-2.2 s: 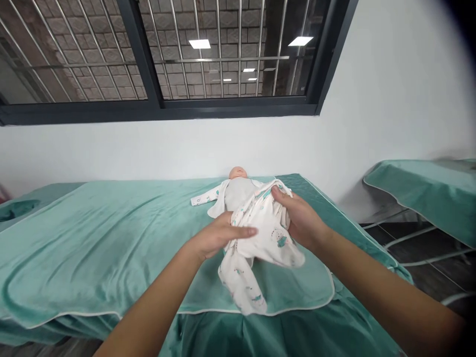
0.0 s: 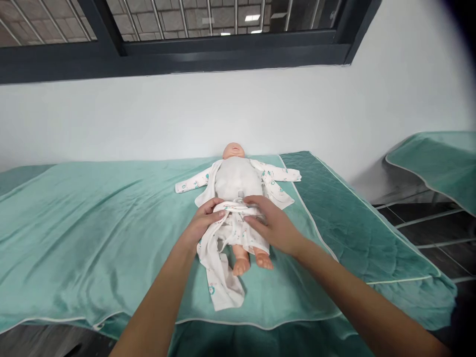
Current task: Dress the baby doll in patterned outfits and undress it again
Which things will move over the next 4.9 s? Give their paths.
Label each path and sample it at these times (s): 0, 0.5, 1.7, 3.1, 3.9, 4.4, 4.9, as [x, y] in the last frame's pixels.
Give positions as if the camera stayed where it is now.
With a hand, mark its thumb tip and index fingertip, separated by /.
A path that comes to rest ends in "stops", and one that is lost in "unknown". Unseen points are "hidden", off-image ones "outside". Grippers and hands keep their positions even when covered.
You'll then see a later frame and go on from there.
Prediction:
white patterned baby pants: [232, 236] [232, 247] [239, 244] [248, 268] [233, 251] [240, 256] [232, 255]
left hand: [228, 211]/[227, 205] [232, 224]/[232, 221] [231, 220]/[233, 213] [230, 265]/[232, 263] [220, 228]/[220, 224] [225, 261]/[230, 255] [215, 232]/[215, 233]
right hand: [249, 216]/[245, 202] [232, 212]/[235, 213] [234, 217]/[238, 215] [245, 237]/[240, 235] [245, 229]/[239, 228] [246, 232]/[240, 230] [241, 236]/[242, 231]

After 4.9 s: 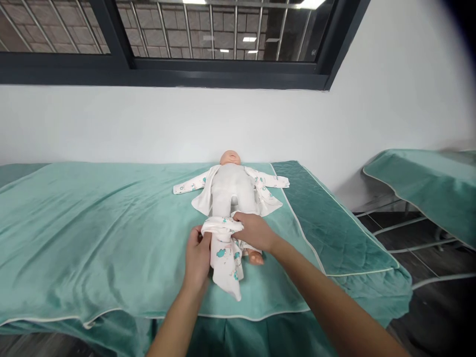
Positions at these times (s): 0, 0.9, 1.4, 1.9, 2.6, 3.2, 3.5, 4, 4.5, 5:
white patterned baby pants: [226, 250] [224, 249] [229, 233] [232, 235] [238, 222] [235, 215] [237, 216] [234, 216] [234, 212] [236, 216]
left hand: [212, 228]/[212, 230] [218, 247]/[217, 259] [211, 220]/[209, 227] [201, 216]/[204, 219] [227, 197]/[225, 204] [225, 190]/[219, 195] [223, 194]/[223, 195] [212, 182]/[209, 191] [219, 187]/[214, 190] [217, 182]/[213, 188]
right hand: [235, 233]/[236, 228] [230, 242]/[234, 232] [233, 221]/[238, 222] [243, 210]/[242, 215] [239, 191]/[239, 192] [242, 196]/[238, 195] [250, 205]/[240, 199] [259, 194]/[254, 192] [251, 178]/[252, 174] [250, 180]/[251, 179]

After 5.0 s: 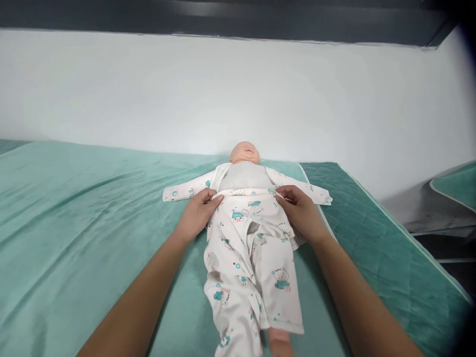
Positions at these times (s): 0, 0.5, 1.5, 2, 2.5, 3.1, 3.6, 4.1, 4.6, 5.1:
left hand: [223, 195]/[216, 203] [224, 202]/[213, 213] [218, 192]/[216, 202] [225, 202]/[214, 207] [222, 204]/[222, 210] [224, 209]/[220, 209] unknown
right hand: [277, 196]/[277, 193] [278, 206]/[282, 212] [276, 200]/[276, 203] [274, 213]/[278, 211] [282, 216]/[278, 219] [277, 215]/[284, 223] [275, 213]/[275, 210] [273, 209]/[266, 203] unknown

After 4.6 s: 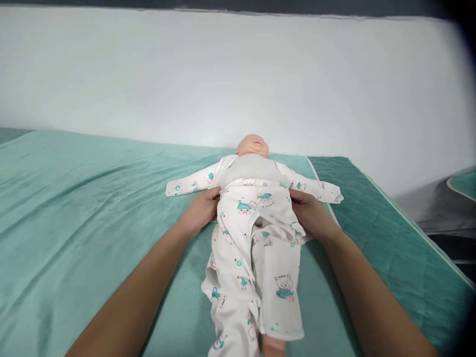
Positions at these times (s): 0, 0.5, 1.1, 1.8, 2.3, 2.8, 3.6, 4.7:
white patterned baby pants: [253, 254] [255, 254] [254, 256] [256, 247] [256, 234] [255, 234] [255, 245] [257, 249]
left hand: [231, 203]/[238, 198] [219, 189]/[223, 185] [234, 186]/[232, 188] [239, 168]/[237, 171] [238, 155]/[235, 159] [225, 185]/[231, 170] [213, 236]/[221, 220] [211, 232]/[219, 225]

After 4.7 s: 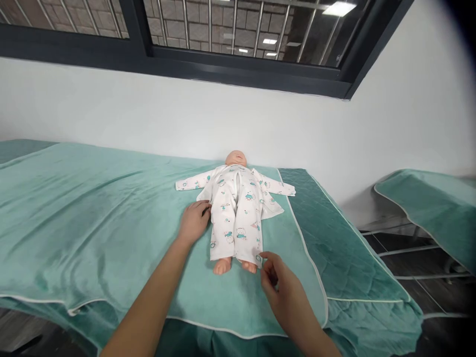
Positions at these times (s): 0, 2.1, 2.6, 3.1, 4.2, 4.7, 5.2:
white patterned baby shirt: [262, 192] [265, 187] [267, 189] [267, 191] [262, 192] [264, 194] [248, 179]
left hand: [210, 209]/[214, 207] [229, 211]/[229, 203] [218, 210]/[218, 207] [196, 213]/[199, 213] [198, 195]/[193, 194] [196, 192]/[193, 193] [195, 194]/[193, 191]

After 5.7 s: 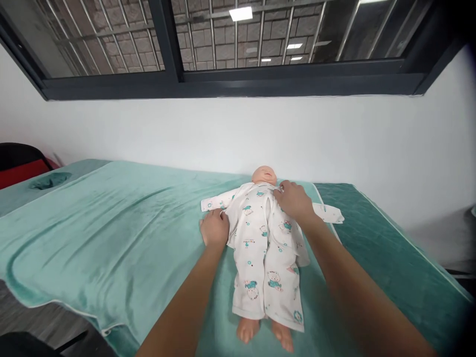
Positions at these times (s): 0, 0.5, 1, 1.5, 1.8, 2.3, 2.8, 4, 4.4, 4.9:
white patterned baby shirt: [284, 220] [280, 216] [272, 211] [267, 213] stops
left hand: [222, 213]/[224, 213] [222, 212]/[221, 213] [260, 211]/[263, 203] [255, 184]/[258, 187] [266, 181]/[267, 183] [265, 181]/[268, 181] stops
right hand: [278, 189]/[281, 187] [285, 198]/[285, 197] [277, 185]/[276, 182] [271, 185]/[275, 188] [276, 184]/[278, 189] [274, 180]/[269, 179] [270, 184]/[269, 182] [274, 180]/[271, 186] [275, 180]/[271, 185] [273, 181]/[271, 189]

